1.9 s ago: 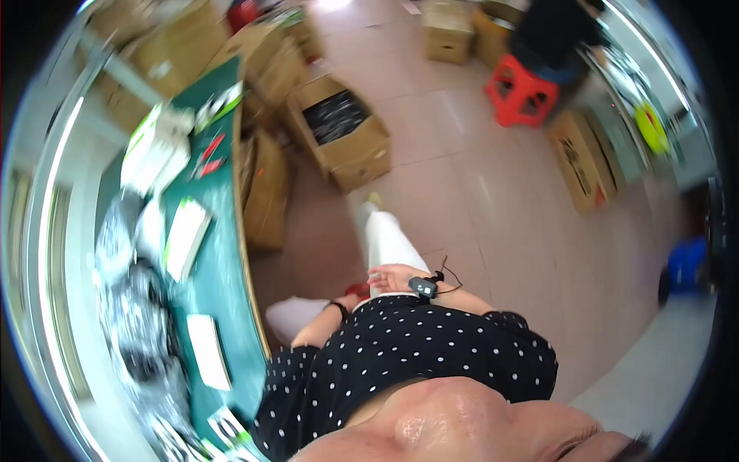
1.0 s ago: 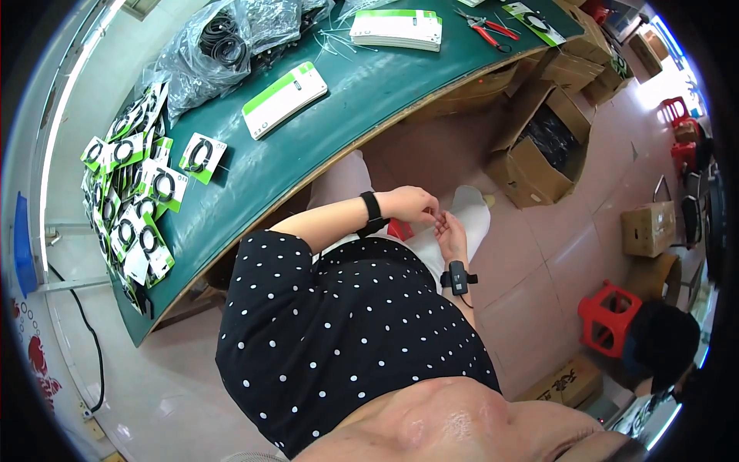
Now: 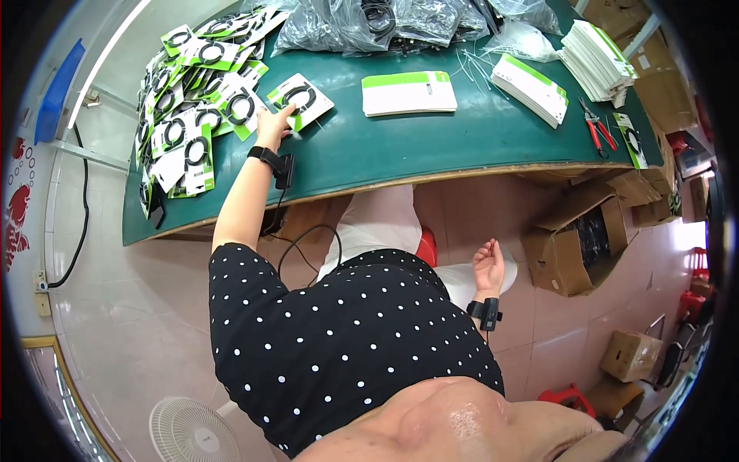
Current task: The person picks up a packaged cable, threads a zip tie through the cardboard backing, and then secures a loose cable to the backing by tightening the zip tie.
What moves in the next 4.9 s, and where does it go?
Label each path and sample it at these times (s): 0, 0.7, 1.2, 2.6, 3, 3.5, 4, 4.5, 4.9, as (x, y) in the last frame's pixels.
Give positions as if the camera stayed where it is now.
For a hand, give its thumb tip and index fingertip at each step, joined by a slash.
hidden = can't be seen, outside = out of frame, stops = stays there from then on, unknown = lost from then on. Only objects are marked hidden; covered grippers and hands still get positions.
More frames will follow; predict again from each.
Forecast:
black cable on green-white card: (299, 102) (403, 163) (442, 185) (280, 78) (227, 75) (248, 77) stops
black cable on green-white card: (239, 107) (239, 107) (239, 107) (239, 107) (239, 107) (247, 109) (235, 115) (225, 117) (227, 115)
left hand: (291, 105)/(277, 109) (386, 174)/(394, 159) (429, 186)/(436, 182) (270, 102)/(271, 96) (246, 103)/(222, 97) (263, 112)/(227, 95) (241, 120)/(227, 112) (217, 118)/(210, 115) (215, 113)/(201, 109)
right hand: (498, 243)/(493, 240) (442, 189)/(439, 181) (454, 190)/(452, 182) (469, 195)/(465, 194) (473, 206)/(468, 205) (467, 211)/(464, 210) unknown

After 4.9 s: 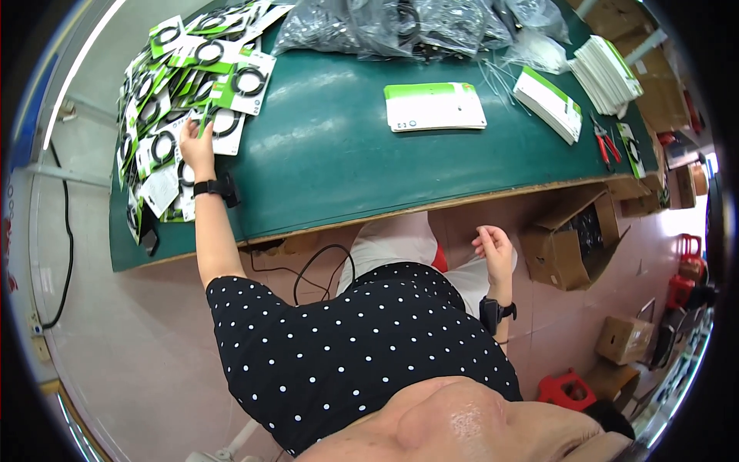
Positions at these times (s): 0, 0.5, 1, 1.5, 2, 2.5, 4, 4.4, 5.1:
coiled black cable: hidden hidden (399, 20) (473, 132) (494, 196) (497, 221) (516, 278) (518, 285) (485, 226)
left hand: (209, 122)/(193, 118) (278, 68)/(268, 51) (404, 39)/(401, 25) (446, 152)/(465, 145) (467, 211)/(487, 208) (485, 255)/(486, 250) (532, 256)/(504, 266) (540, 258)/(510, 266) (497, 208)/(474, 211)
right hand: (483, 229)/(479, 229) (491, 229)/(486, 227) (502, 242)/(497, 240) (501, 216)/(493, 211) (519, 215)/(510, 207) (508, 224)/(505, 221) (527, 273)/(504, 288) (546, 287)/(510, 292) (529, 446)/(526, 440)

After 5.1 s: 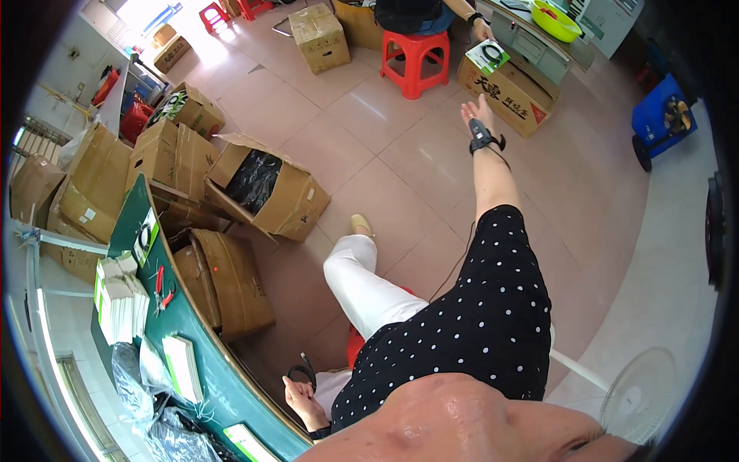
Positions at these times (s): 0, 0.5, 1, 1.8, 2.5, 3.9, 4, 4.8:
coiled black cable: (301, 377) (279, 367) (250, 437) outside hidden hidden hidden hidden
black cable on green-white card: (488, 57) (468, 52) (266, 251) outside (308, 453) outside outside outside
left hand: (282, 380)/(298, 395) (261, 369)/(278, 384) (252, 448)/(272, 449) outside outside/(283, 448) outside outside outside/(303, 459)
right hand: (481, 94)/(477, 99) (483, 73)/(479, 70) (371, 176)/(366, 175) (333, 343)/(331, 344) (289, 412)/(292, 413) outside/(301, 461) outside (296, 453)/(281, 451)

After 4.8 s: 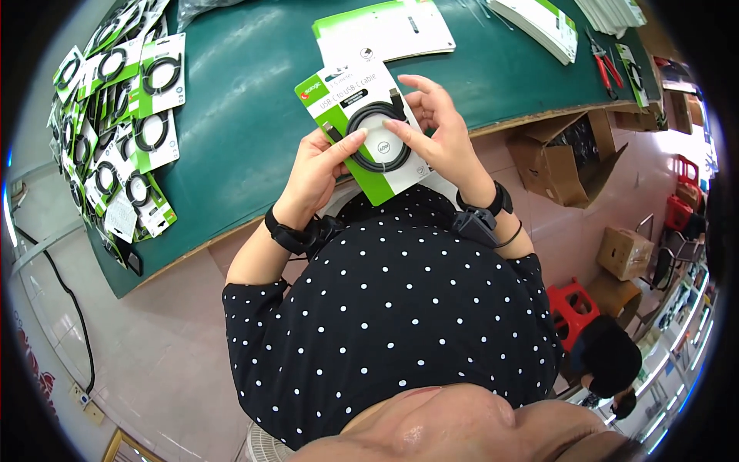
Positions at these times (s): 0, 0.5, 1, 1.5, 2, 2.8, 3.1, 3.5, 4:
black cable on green-white card: (367, 129) (402, 138) (382, 133) (377, 130) (387, 135) (417, 167) (415, 173) (388, 156) (386, 141)
left hand: (358, 134)/(366, 123) (398, 140)/(400, 128) (373, 130)/(378, 121) (378, 148)/(374, 122) (382, 147)/(384, 124) (391, 169)/(394, 146) (397, 167)/(399, 145) (388, 159)/(390, 138) (387, 163)/(383, 143)
right hand: (393, 128)/(396, 94) (423, 130)/(422, 111) (418, 126)/(418, 105) (404, 137)/(403, 130) (407, 136)/(405, 133) (440, 152)/(452, 135) (441, 162)/(452, 140) (452, 148)/(453, 136) (466, 144)/(464, 134)

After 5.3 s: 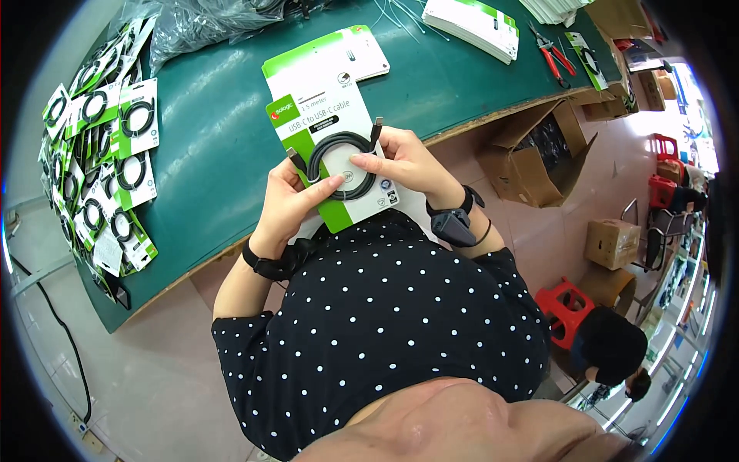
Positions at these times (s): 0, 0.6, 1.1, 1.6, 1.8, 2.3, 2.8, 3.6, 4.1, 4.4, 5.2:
black cable on green-white card: (335, 156) (328, 144) (289, 153) (284, 149) (287, 145) (303, 141) (311, 136) (319, 149) (333, 150) (318, 140) (305, 127)
white zip tie: hidden hidden hidden (410, 47) (414, 62) (355, 115) (360, 186) (375, 207) (382, 218) (379, 194) (367, 117)
left hand: (335, 176)/(332, 152) (326, 162)/(320, 144) (291, 174)/(287, 159) (281, 171)/(278, 154) (284, 167)/(282, 149) (291, 161)/(300, 138) (295, 156)/(307, 138) (310, 174)/(315, 151) (325, 175)/(327, 150) (311, 160)/(314, 141) (309, 157)/(306, 133)
right hand: (354, 161)/(349, 152) (342, 149)/(342, 144) (386, 27)/(391, 24) (397, 34)/(401, 27) (409, 39)/(407, 40) (376, 121)/(375, 115) (365, 183)/(361, 174) (369, 168)/(357, 166) (356, 178)/(342, 175) (359, 168)/(350, 162) (363, 135)/(362, 132)

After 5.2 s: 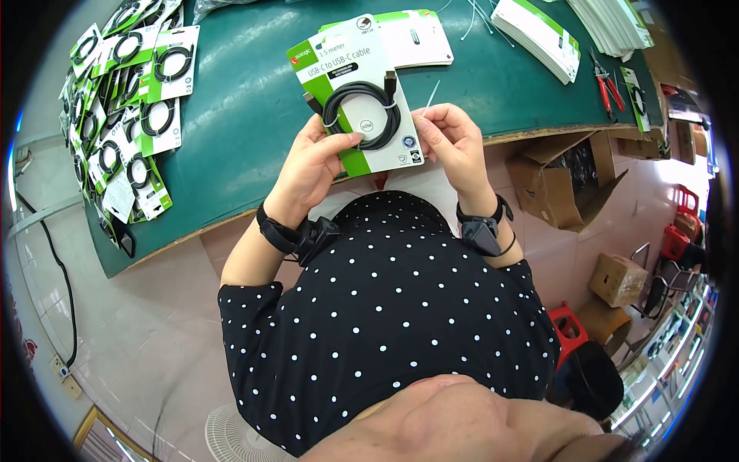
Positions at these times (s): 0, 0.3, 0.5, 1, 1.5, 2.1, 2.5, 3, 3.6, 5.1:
black cable on green-white card: (358, 102) (363, 107) (365, 106) (373, 103) (375, 107) (372, 107) (371, 113) (354, 117) (336, 111) (346, 239)
white zip tie: (426, 105) (421, 107) (424, 107) (386, 134) (387, 140) (389, 140) (389, 145) (435, 134) (421, 122) (387, 162)
left hand: (357, 133)/(356, 108) (361, 131)/(362, 108) (368, 134)/(363, 108) (377, 151)/(360, 114) (376, 150)/(362, 117) (371, 146)/(359, 118) (367, 147)/(355, 118) (347, 141)/(352, 113) (332, 143)/(337, 111) (357, 218)/(354, 196)
right hand: (419, 123)/(416, 119) (415, 121)/(418, 118) (420, 119)/(425, 117) (401, 115)/(406, 116) (402, 129)/(406, 129) (401, 125)/(408, 128) (397, 133)/(405, 134) (431, 125)/(434, 118) (425, 113)/(419, 113) (402, 153)/(397, 149)

